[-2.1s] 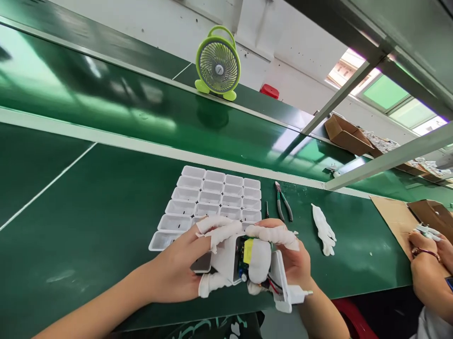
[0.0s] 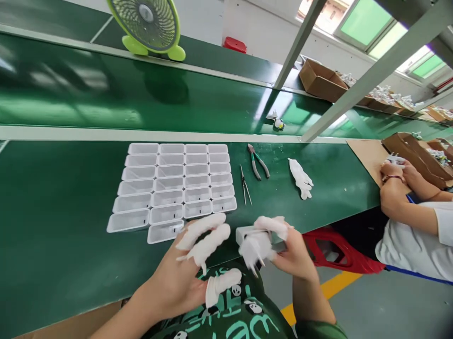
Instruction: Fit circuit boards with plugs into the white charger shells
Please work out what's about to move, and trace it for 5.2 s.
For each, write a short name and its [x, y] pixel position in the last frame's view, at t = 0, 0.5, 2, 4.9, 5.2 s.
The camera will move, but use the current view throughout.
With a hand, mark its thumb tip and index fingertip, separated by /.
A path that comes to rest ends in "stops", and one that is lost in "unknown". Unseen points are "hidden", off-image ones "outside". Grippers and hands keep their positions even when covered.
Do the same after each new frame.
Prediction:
white charger shell: [248, 237] [264, 233] [268, 212] [201, 94] [201, 94]
circuit board with plug: [256, 249] [259, 232] [260, 203] [193, 78] [193, 78]
left hand: [232, 262]/[235, 231] [242, 235]/[249, 231] [213, 250]/[225, 235] [229, 323]/outside [166, 187]/[152, 205]
right hand: [257, 245]/[251, 223] [253, 242]/[255, 223] [264, 228]/[264, 215] [247, 117]/[262, 96] [259, 134]/[274, 110]

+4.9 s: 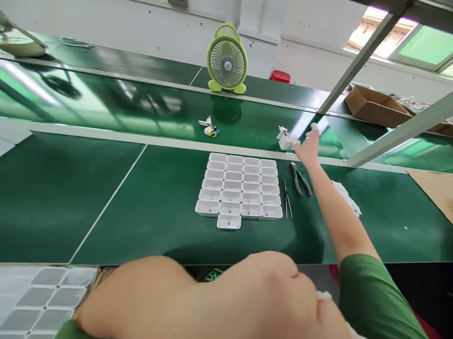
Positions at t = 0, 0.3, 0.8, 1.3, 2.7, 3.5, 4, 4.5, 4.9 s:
left hand: [302, 296]/[292, 333] [252, 189]/[239, 200] [194, 162]/[193, 167] [187, 167]/[190, 162] [204, 176]/[212, 162] [209, 174]/[213, 162] [208, 175]/[213, 160] [209, 172]/[213, 160] [209, 171]/[213, 162]
right hand: [294, 142]/[310, 125] [307, 158]/[325, 139] [302, 178]/[309, 177] [290, 191]/[286, 178] [262, 220]/[261, 224] [263, 218]/[261, 223] [261, 226]/[266, 215] [270, 217]/[274, 219] [269, 216]/[274, 219]

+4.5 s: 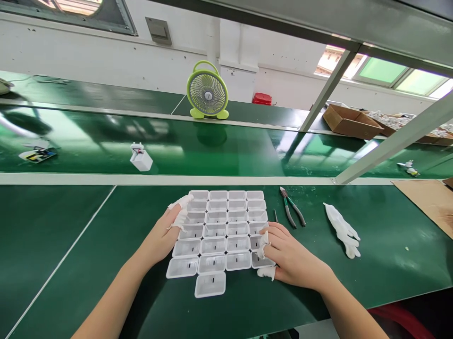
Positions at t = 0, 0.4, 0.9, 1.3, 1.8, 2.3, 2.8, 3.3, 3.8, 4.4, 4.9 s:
left hand: [185, 214]/[192, 197] [185, 213]/[192, 198] [187, 212]/[193, 198] [187, 213]/[193, 198] [186, 213]/[193, 198] [186, 215]/[193, 196] [186, 215]/[193, 198] [183, 210]/[190, 198] [177, 215]/[186, 204] [169, 217]/[178, 206] [172, 212]/[179, 206]
right hand: [262, 261]/[266, 265] [260, 262]/[266, 265] [260, 263]/[265, 265] [260, 261]/[263, 263] [263, 229]/[259, 205] [259, 223]/[253, 201] [258, 224]/[252, 202] [264, 216]/[262, 200] [265, 218]/[261, 206] [271, 220]/[268, 206] [270, 220]/[267, 207]

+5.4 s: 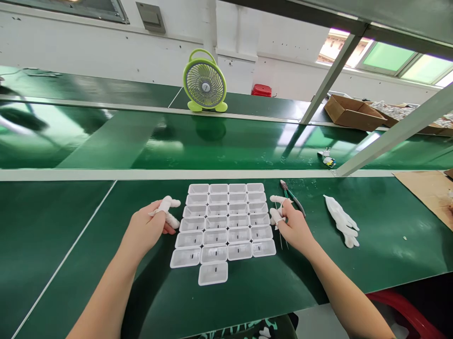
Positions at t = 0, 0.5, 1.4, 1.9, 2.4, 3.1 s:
white charger shell: [213, 273] [213, 273] [220, 268] [239, 289] [240, 287] [228, 263]
circuit board with plug: [327, 158] [327, 158] [327, 158] [291, 162] [268, 165] [283, 163]
left hand: [169, 214]/[178, 205] [171, 218]/[183, 205] [211, 278]/[219, 286] [239, 304]/[231, 311] [241, 290]/[241, 283] [230, 288]/[230, 281]
right hand: [273, 212]/[270, 200] [273, 224]/[275, 219] [276, 208]/[273, 197] [290, 165]/[296, 160] [273, 167]/[275, 161] [283, 156]/[275, 156]

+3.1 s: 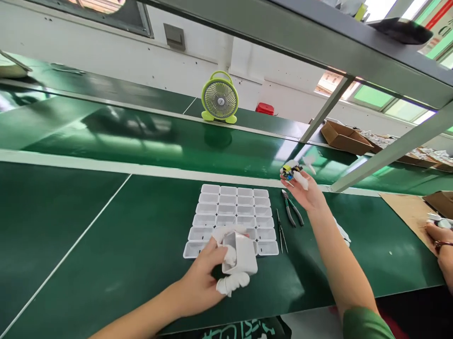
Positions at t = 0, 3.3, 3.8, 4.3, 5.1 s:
white charger shell: [239, 254] [229, 287] [234, 271] [241, 272] [237, 274]
circuit board with plug: [290, 172] hidden hidden hidden [254, 246]
left hand: [244, 273]/[242, 269] [245, 294]/[231, 246] [249, 286]/[240, 236] [253, 279]/[252, 231] [249, 275]/[253, 231]

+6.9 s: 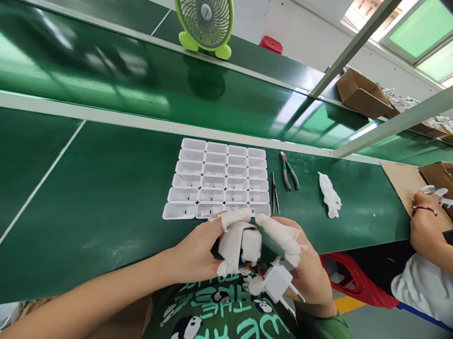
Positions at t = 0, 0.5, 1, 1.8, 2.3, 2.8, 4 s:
white charger shell: [233, 244] [253, 263] [250, 255] [241, 246] [252, 244] [262, 242] [262, 242]
circuit board with plug: [252, 249] [245, 267] [238, 252] [239, 240] [248, 237] [255, 233] [255, 233]
left hand: [243, 264]/[249, 209] [226, 271]/[231, 230] [214, 263]/[226, 259] [235, 237]/[242, 222] unknown
right hand: [259, 266]/[268, 222] [253, 267]/[250, 249] [247, 262]/[248, 241] [245, 263]/[239, 249] unknown

